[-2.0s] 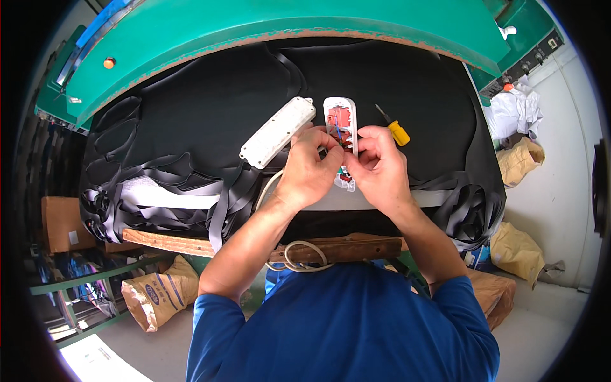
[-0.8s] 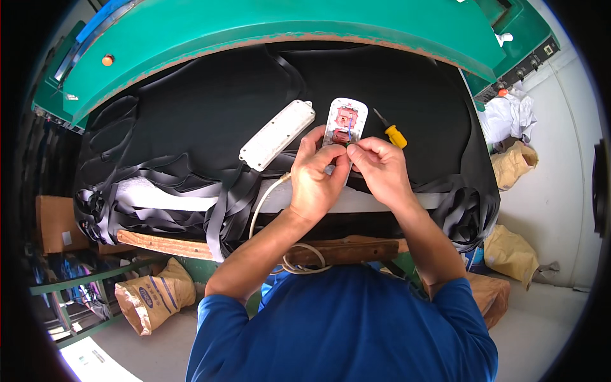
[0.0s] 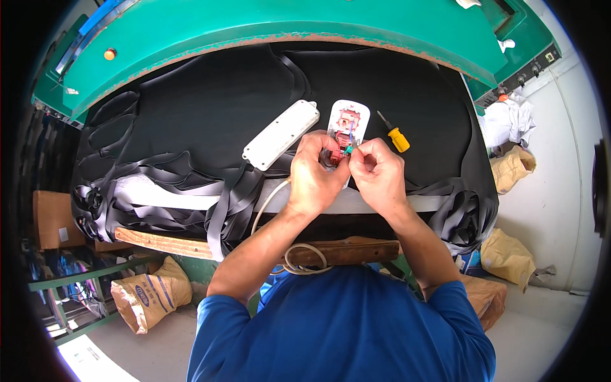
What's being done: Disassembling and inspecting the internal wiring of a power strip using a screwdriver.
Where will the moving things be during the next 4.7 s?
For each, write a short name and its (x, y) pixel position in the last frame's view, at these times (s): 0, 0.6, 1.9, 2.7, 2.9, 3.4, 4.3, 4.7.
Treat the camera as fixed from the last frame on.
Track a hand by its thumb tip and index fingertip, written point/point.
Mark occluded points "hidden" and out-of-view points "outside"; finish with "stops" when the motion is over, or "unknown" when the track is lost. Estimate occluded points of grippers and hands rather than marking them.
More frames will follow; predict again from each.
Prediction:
yellow-handled screwdriver: (394, 135) (394, 135) (394, 135) (394, 135) (394, 135) (394, 134) (367, 160) (365, 160)
left hand: (348, 158)/(333, 148) (343, 160)/(329, 149) (346, 158)/(336, 150) (335, 150)/(334, 144) (339, 151)/(336, 145) (329, 147)/(326, 142) stops
right hand: (352, 153)/(357, 156) (353, 151)/(354, 150) (355, 148)/(347, 148) (354, 151)/(346, 147) (356, 154)/(349, 148) (390, 140)/(401, 124) (360, 170)/(363, 151) (359, 169)/(363, 150)

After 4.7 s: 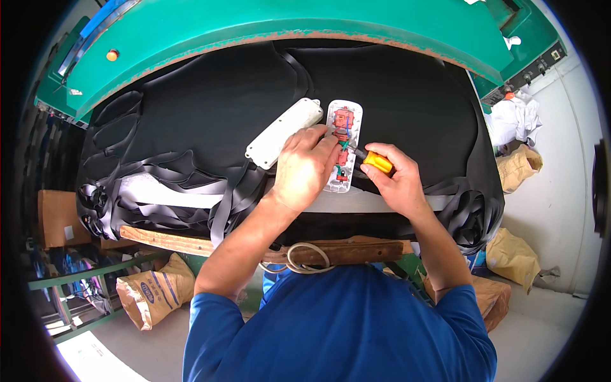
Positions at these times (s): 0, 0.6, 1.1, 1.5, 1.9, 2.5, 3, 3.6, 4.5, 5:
yellow-handled screwdriver: (369, 159) (371, 159) (373, 157) (373, 153) (375, 149) (395, 144) (408, 141) stops
strip of green electrical tape: (344, 145) (344, 144) hidden hidden hidden hidden hidden (343, 134) (354, 139) (355, 138)
left hand: (333, 149)/(333, 138) (333, 144)/(330, 137) (333, 152)/(335, 144) (326, 149)/(324, 146) (333, 141)/(328, 140) (332, 141)/(331, 135) (333, 144)/(337, 134) (330, 130)/(338, 111) (337, 140)/(345, 130) (337, 142)/(345, 132)
right hand: (363, 168)/(367, 149) (363, 168)/(366, 149) (363, 168)/(366, 149) (362, 164)/(364, 146) (362, 161)/(364, 144) (382, 157)/(386, 148) (340, 148)/(351, 139) (342, 139)/(348, 133) (362, 143)/(367, 144) (371, 144)/(371, 135)

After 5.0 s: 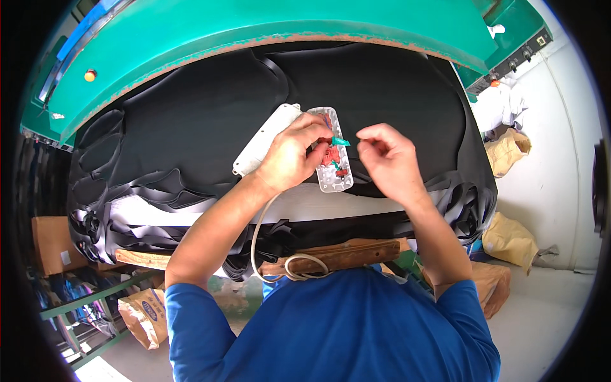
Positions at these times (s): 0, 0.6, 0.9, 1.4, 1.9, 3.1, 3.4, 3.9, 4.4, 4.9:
strip of green electrical tape: (341, 141) (338, 142) (341, 141) (342, 141) (338, 142) (344, 137) (360, 129) hidden hidden hidden
left hand: (323, 147)/(330, 136) (325, 150)/(329, 142) (325, 149)/(329, 139) (326, 152)/(330, 140) (336, 168)/(330, 145) (336, 166)/(330, 147) (332, 166)/(327, 149) (323, 169)/(319, 151) (323, 170)/(321, 151) (336, 167)/(335, 154)
right hand: (358, 146)/(357, 136) (342, 140)/(343, 142) (358, 132)/(356, 127) (345, 149)/(345, 137) (342, 143)/(346, 145) (353, 137)/(357, 139) (366, 133)/(371, 133) (474, 87)/(477, 87) (440, 22)/(448, 21) (421, 25)/(445, 16)

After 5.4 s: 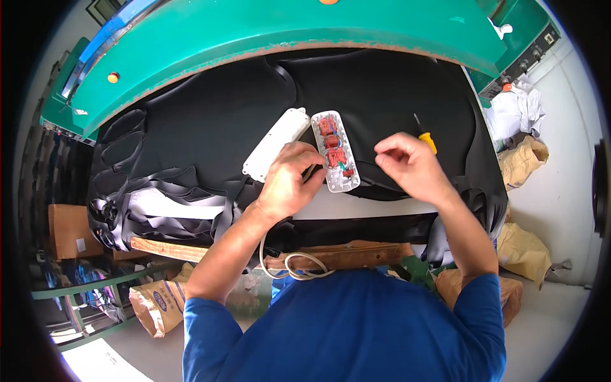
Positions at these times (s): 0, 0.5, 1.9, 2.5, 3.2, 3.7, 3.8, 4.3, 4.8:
yellow-handled screwdriver: (425, 137) (425, 137) (425, 137) (408, 151) (381, 173) (371, 167) (370, 165) stops
left hand: (320, 173)/(322, 162) (330, 173)/(332, 160) (333, 173)/(333, 163) (332, 173)/(333, 163) (335, 174)/(336, 165) (335, 177)/(337, 167) (334, 178)/(338, 168) (337, 179)/(339, 171) (333, 176)/(335, 170)
right hand: (378, 159)/(378, 153) (343, 171)/(353, 163) (353, 174)/(351, 167) (394, 142)/(397, 129) (381, 182)/(372, 165) (373, 176)/(362, 164) (369, 178)/(359, 166) (370, 172)/(362, 165) (366, 168)/(360, 167)

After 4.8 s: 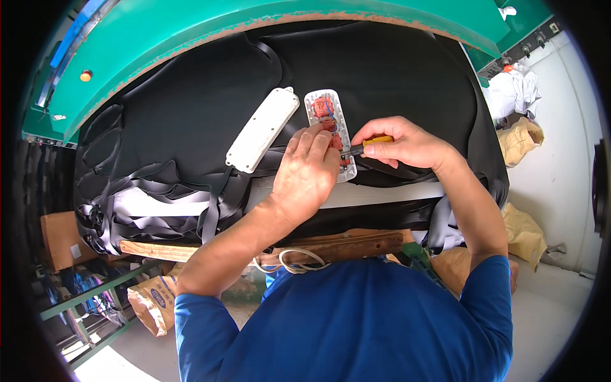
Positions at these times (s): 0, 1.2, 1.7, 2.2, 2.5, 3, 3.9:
yellow-handled screwdriver: (368, 145) (414, 113) (414, 113) (414, 113) (414, 113) (418, 109) (367, 150)
right hand: (363, 151)/(354, 149) (342, 182)/(343, 149) (342, 177)/(344, 151) (342, 158)/(337, 150) (343, 157)/(338, 150) (425, 116)/(431, 97) (378, 160)/(370, 140)

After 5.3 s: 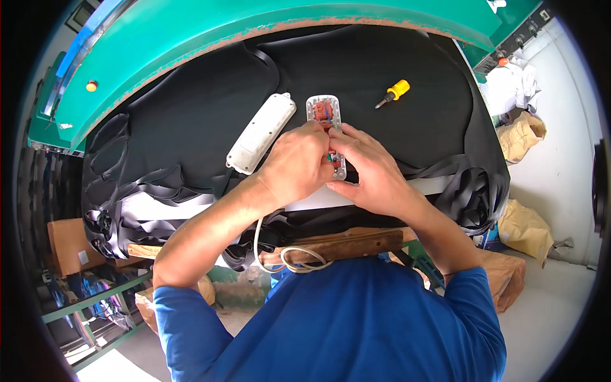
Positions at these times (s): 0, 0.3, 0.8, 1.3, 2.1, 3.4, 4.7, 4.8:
yellow-handled screwdriver: (393, 93) (393, 93) (393, 93) (393, 93) (393, 93) (360, 140) (357, 144) (357, 145)
left hand: (319, 163)/(321, 149) (318, 160)/(316, 158) (323, 165)/(324, 149) (332, 155)/(337, 143) (332, 155)/(337, 141) (332, 166)/(332, 153) (326, 167)/(326, 163) (326, 167)/(326, 163)
right hand: (333, 181)/(332, 143) (324, 162)/(329, 145) (341, 151)/(348, 145) (374, 130)/(372, 121) (391, 90)/(388, 71) (363, 148)/(350, 142) stops

